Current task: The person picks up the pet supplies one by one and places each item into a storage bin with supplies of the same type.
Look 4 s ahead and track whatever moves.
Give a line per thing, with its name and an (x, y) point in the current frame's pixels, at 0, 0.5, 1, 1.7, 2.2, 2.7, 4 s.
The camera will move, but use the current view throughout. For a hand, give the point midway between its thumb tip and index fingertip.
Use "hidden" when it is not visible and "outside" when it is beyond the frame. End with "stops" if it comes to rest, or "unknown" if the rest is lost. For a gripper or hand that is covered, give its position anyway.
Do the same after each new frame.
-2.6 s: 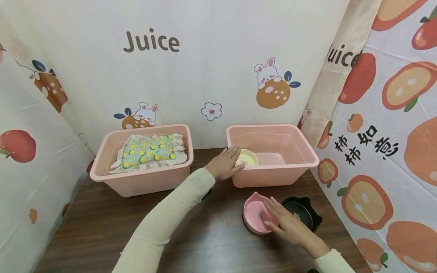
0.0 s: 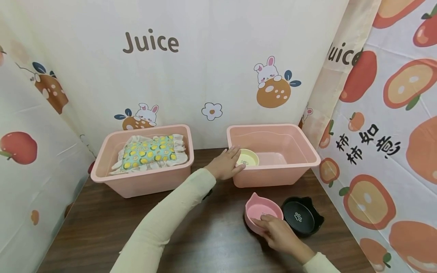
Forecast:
pink cat-ear pet bowl: (264, 213) (268, 216) (276, 205) (290, 177) (289, 155) (283, 141) (269, 149)
right hand: (257, 230) (265, 237) (274, 229) (284, 198) (284, 174) (280, 155) (275, 158)

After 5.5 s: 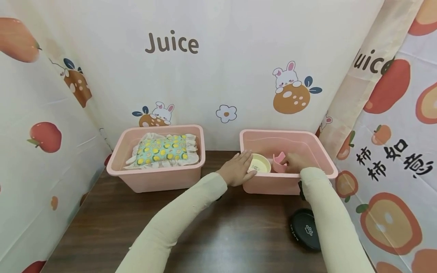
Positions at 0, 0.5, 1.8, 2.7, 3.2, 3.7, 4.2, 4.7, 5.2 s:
right hand: (286, 167) (285, 172) (283, 175) (278, 175) (274, 165) (276, 156) (288, 161) (313, 185) (317, 220)

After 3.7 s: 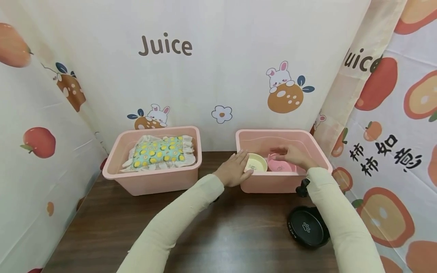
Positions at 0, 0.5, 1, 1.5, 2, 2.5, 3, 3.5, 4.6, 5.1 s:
black cat-ear pet bowl: (307, 226) (307, 226) (307, 226) (307, 226) (307, 226) (307, 226) (308, 224) (308, 224) (298, 223) (301, 214)
right hand: (272, 155) (283, 160) (308, 182) (312, 216) (297, 234) (293, 234) (293, 233) (294, 234) (288, 237) (291, 230)

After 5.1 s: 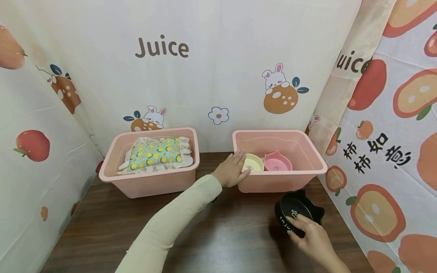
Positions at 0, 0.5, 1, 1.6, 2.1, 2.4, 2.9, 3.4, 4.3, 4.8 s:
black cat-ear pet bowl: (298, 210) (301, 194) (303, 170) (300, 154) (295, 144) (289, 142) (284, 146) (279, 149) (277, 156) (274, 158)
right hand: (288, 228) (290, 211) (292, 189) (289, 170) (284, 158) (280, 157) (277, 157) (274, 160) (279, 168) (277, 170)

